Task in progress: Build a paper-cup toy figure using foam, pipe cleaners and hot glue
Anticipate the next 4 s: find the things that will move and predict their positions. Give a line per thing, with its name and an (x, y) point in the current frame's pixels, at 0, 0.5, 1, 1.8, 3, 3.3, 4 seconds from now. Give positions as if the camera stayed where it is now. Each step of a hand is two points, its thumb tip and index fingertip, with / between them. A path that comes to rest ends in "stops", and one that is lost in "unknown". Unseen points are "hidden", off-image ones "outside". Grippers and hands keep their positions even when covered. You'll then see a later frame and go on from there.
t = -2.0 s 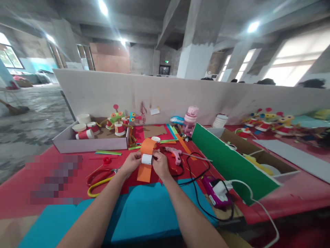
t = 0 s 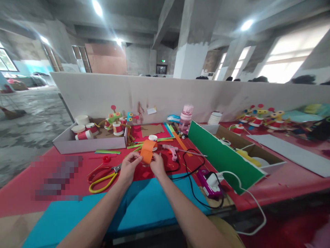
orange foam strip: (147, 150) (149, 146) (152, 151) (152, 149) (144, 148) (142, 147) (139, 147)
small white paper tube: (147, 157) (148, 158) (150, 164) (149, 160) (147, 158) (144, 155) (142, 155)
pink hot glue gun: (171, 150) (171, 150) (171, 150) (171, 150) (171, 149) (172, 143) (156, 152)
left hand: (143, 157)/(140, 159) (146, 158)/(141, 162) (149, 162)/(147, 163) (148, 163)/(148, 162) (145, 161)/(145, 161) (141, 160)/(142, 158) (140, 158)/(140, 160)
right hand: (144, 157)/(143, 152) (153, 158)/(147, 155) (157, 161)/(154, 164) (151, 161)/(148, 154) (172, 154)/(174, 150) (172, 149)/(172, 149) (158, 159)/(157, 155)

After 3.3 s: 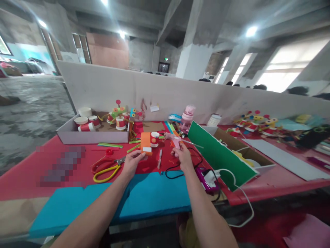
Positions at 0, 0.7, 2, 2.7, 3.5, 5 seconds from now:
pink hot glue gun: (174, 140) (161, 147) (158, 149) (159, 149) (161, 149) (176, 148)
right hand: (174, 146)/(174, 146) (163, 154)/(161, 150) (160, 155)/(158, 151) (161, 155)/(159, 150) (163, 155)/(161, 148) (175, 149)/(177, 153)

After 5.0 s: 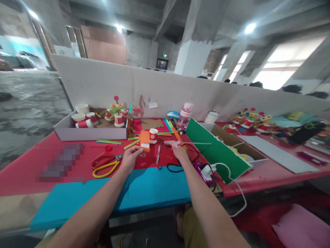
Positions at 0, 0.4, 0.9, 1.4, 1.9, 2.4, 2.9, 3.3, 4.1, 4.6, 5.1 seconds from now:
orange foam strip: (145, 138) (147, 139) (149, 140) (147, 140) (149, 141) (149, 141) (149, 141) (148, 142) (146, 142) (146, 143) (143, 147)
small white paper tube: (145, 146) (150, 149) (155, 153) (155, 151) (154, 151) (154, 151) (154, 151) (154, 151) (155, 150) (154, 150) (145, 159)
left hand: (144, 149)/(142, 150) (148, 153)/(147, 153) (152, 157)/(150, 155) (149, 156)/(148, 156) (149, 155)/(146, 156) (150, 155)/(146, 156) (149, 154)/(146, 155) (150, 154)/(146, 155) (151, 154)/(148, 151) (149, 151)/(148, 151) (146, 154)/(147, 156)
right hand: (173, 145)/(175, 149) (160, 144)/(156, 150) (157, 149)/(156, 151) (158, 148)/(159, 150) (157, 149)/(156, 152) (158, 149)/(156, 152) (158, 149)/(155, 152) (158, 148)/(157, 153) (154, 154)/(154, 152) (154, 154)/(154, 154) (147, 164)/(146, 163)

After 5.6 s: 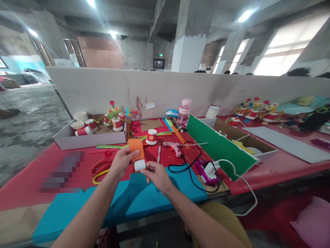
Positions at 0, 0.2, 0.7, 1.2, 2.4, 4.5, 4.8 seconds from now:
orange foam strip: (136, 148) (138, 148) (150, 147) (157, 143) (142, 167) (150, 152) (147, 152)
small white paper tube: (140, 165) (141, 164) (147, 163) (149, 166) (150, 159) (152, 163) (152, 166)
left hand: (141, 151)/(141, 149) (142, 152)/(143, 150) (147, 158)/(148, 158) (148, 163)/(151, 160) (148, 160)/(145, 159) (100, 179)/(104, 173) (103, 190)/(110, 185)
right hand: (140, 170)/(142, 169) (141, 169)/(143, 169) (147, 164)/(151, 160) (152, 161)/(154, 156) (149, 159)/(148, 158) (152, 159)/(148, 153) (152, 161)/(148, 154)

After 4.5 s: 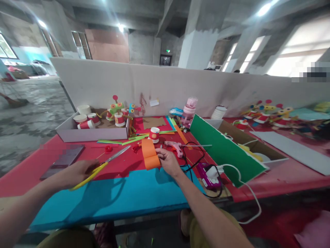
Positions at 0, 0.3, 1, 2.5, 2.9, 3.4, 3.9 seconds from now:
orange foam strip: (150, 152) (148, 153) (142, 153) (140, 164) (139, 165) (123, 154) (123, 154)
small white paper tube: (152, 163) (152, 165) (150, 173) (149, 177) (149, 177) (154, 153) (163, 144)
yellow-handled scissors: (100, 169) (100, 177) hidden (112, 188) (116, 187) (116, 166) (98, 162)
left hand: (99, 174)/(103, 169) (101, 187)/(108, 181) unknown
right hand: (152, 158)/(149, 152) (152, 160)/(148, 153) (150, 166)/(147, 151) (150, 169)/(146, 151) (149, 169)/(146, 151) (156, 152)/(153, 147) (165, 144)/(163, 140)

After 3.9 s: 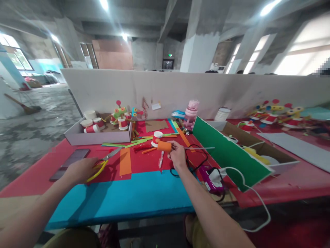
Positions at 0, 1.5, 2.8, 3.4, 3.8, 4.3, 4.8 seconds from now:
small white paper tube: (164, 147) (149, 145) (151, 149) (149, 143) (153, 147) (150, 151) (150, 150)
yellow-handled scissors: (102, 164) (113, 171) stops
left hand: (103, 165)/(97, 167) (149, 144)/(147, 141) (150, 148)/(148, 144) (148, 146)/(146, 140) (151, 149)/(150, 142) (150, 152)/(149, 147) (151, 152)/(151, 147)
right hand: (167, 146)/(165, 143) (154, 150)/(153, 145) (159, 144)/(156, 145) (154, 149)/(155, 144) (157, 146)/(156, 144) (156, 149)/(154, 146) (162, 146)/(162, 143)

